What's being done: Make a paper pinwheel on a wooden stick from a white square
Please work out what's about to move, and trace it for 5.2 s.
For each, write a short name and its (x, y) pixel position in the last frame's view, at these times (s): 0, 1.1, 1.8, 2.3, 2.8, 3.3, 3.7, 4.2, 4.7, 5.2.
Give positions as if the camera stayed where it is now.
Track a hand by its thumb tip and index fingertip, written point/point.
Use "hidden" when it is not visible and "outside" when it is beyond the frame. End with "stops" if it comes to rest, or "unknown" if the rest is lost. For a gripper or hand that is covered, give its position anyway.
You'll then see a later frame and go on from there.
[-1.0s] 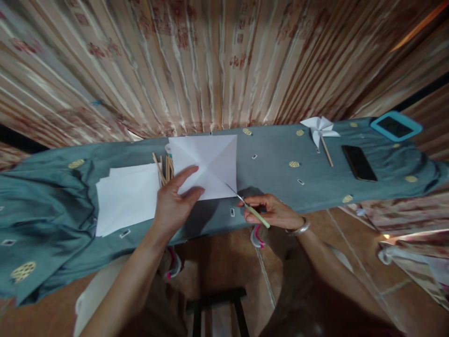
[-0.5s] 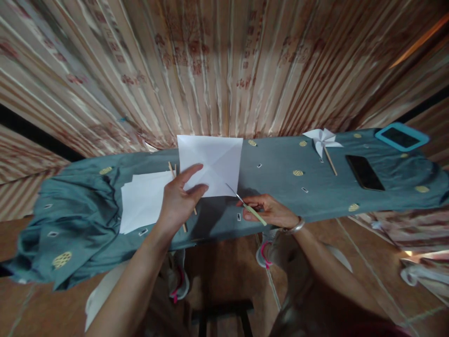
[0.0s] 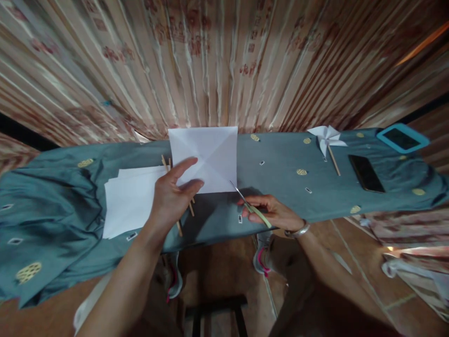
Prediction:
creased white paper square: (206, 161) (212, 164) (210, 167) (211, 166) (210, 167) (215, 170) (216, 170) (220, 172) (220, 172) (223, 174)
left hand: (202, 179)/(196, 160) (207, 182)/(203, 163) (206, 183)/(201, 165) (205, 183)/(202, 165) (205, 184)/(201, 165) (209, 186)/(205, 168) (212, 188)/(208, 169) (215, 189)/(211, 170) (215, 189)/(212, 170) (218, 191)/(216, 172)
right hand: (246, 220)/(236, 209) (247, 218)/(238, 209) (244, 221)/(238, 213) (245, 222)/(238, 213) (246, 223)/(239, 212) (246, 223)/(239, 212) (247, 224)/(238, 212) (248, 224)/(242, 217) (248, 223)/(241, 215) (248, 223)/(240, 209)

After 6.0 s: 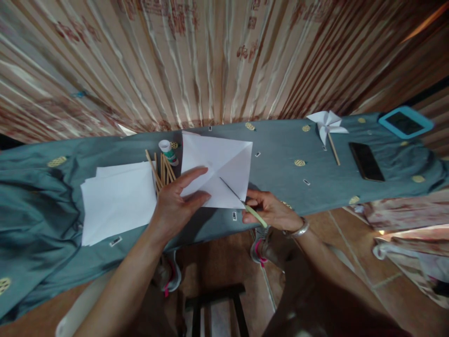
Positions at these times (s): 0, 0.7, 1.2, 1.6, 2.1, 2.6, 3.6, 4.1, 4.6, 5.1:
creased white paper square: (215, 172) (217, 173) (217, 173) (205, 169) (240, 192) (236, 163) (197, 160) (208, 163) stops
scissors with light green handles: (246, 205) (245, 205) (245, 205) (263, 198) (279, 166) (283, 161) (256, 203) (255, 208) stops
right hand: (240, 224)/(230, 204) (241, 225)/(230, 203) (241, 226)/(231, 205) (264, 215)/(252, 205) (263, 176)/(265, 169) (266, 166)/(267, 162) (253, 218)/(242, 207) (254, 223)/(239, 211) (253, 225)/(239, 214) (253, 225)/(239, 214)

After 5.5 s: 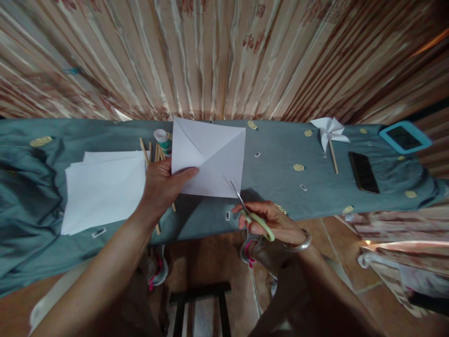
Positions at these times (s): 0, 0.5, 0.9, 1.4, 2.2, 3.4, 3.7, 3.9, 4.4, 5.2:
creased white paper square: (208, 159) (212, 158) (209, 157) (206, 157) (205, 157) (211, 166) (211, 166) (211, 165) (215, 171) (216, 173)
left hand: (199, 169)/(196, 162) (199, 168)/(197, 159) (195, 168)/(196, 159) (192, 168)/(193, 159) (191, 168)/(192, 160) (200, 178)/(199, 172) (200, 178)/(200, 172) (200, 179)/(199, 173) (205, 184)/(203, 177) (206, 187)/(204, 182)
right hand: (245, 230)/(233, 217) (241, 228)/(231, 216) (238, 228)/(230, 215) (236, 229)/(229, 214) (235, 229)/(229, 213) (235, 229)/(229, 209) stops

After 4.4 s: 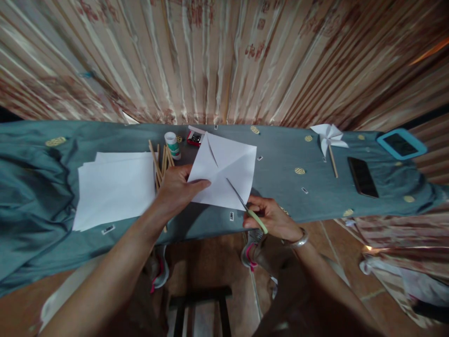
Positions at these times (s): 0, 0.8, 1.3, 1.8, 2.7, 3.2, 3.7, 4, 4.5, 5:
creased white paper square: (222, 171) (222, 174) (222, 174) (223, 176) (223, 177) (213, 171) (235, 194) (243, 168) (213, 162) (210, 171)
scissors with light green handles: (247, 209) (246, 208) (246, 208) (246, 210) (246, 209) (290, 189) (277, 167) (286, 160) (258, 168) (255, 173)
left hand: (212, 183)/(210, 177) (213, 186)/(210, 182) (213, 187)/(211, 180) (213, 188)/(212, 181) (215, 187)/(212, 179) (205, 180)/(203, 175) (222, 200)/(219, 198) (215, 177)/(220, 173) (219, 182)/(211, 169) (207, 192)/(206, 178)
right hand: (241, 228)/(234, 208) (240, 227)/(232, 207) (240, 228)/(233, 207) (240, 229)/(233, 208) (241, 228)/(230, 207) (282, 197)/(272, 189) (260, 179)/(262, 169) (269, 165)/(273, 164) (240, 173)/(245, 166) (240, 184)/(243, 173)

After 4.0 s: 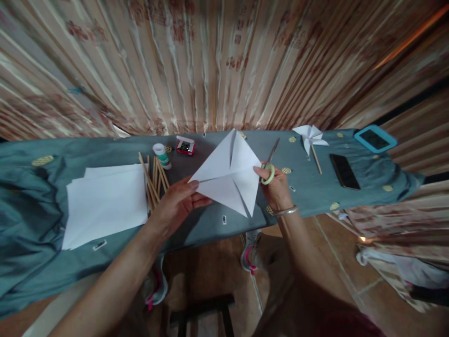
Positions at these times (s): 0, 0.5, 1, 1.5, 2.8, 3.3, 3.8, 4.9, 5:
creased white paper square: (229, 174) (201, 170) (199, 179) (202, 182) (200, 175) (167, 155) (177, 157) (179, 160) (179, 161)
scissors with light green handles: (269, 163) (244, 172) (241, 177) (239, 177) (234, 184) (217, 219) (217, 215) stops
left hand: (201, 185)/(208, 181) (207, 189)/(200, 177) (197, 199)/(196, 186) (198, 202)/(193, 187) (199, 182)/(190, 171) (172, 164)/(157, 149) (182, 169)/(170, 157) (187, 172)/(175, 160) (187, 173)/(176, 160)
right hand: (253, 169)/(258, 167) (228, 178)/(233, 171) (228, 189)/(231, 178) (225, 190)/(230, 179) (218, 199)/(222, 188) (210, 234)/(201, 223) (210, 229)/(204, 222) stops

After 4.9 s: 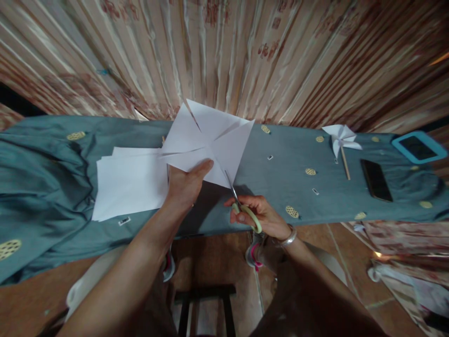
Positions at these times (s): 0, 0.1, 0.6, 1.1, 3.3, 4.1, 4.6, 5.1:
creased white paper square: (208, 144) (208, 145) (208, 144) (206, 143) (217, 150) (219, 152) (221, 153) (221, 154)
left hand: (215, 158)/(203, 144) (215, 158)/(204, 144) (215, 157)/(202, 145) (215, 156)/(203, 147) (224, 172)/(215, 168) (226, 174)/(215, 158) (226, 174)/(217, 160) (227, 176)/(218, 164)

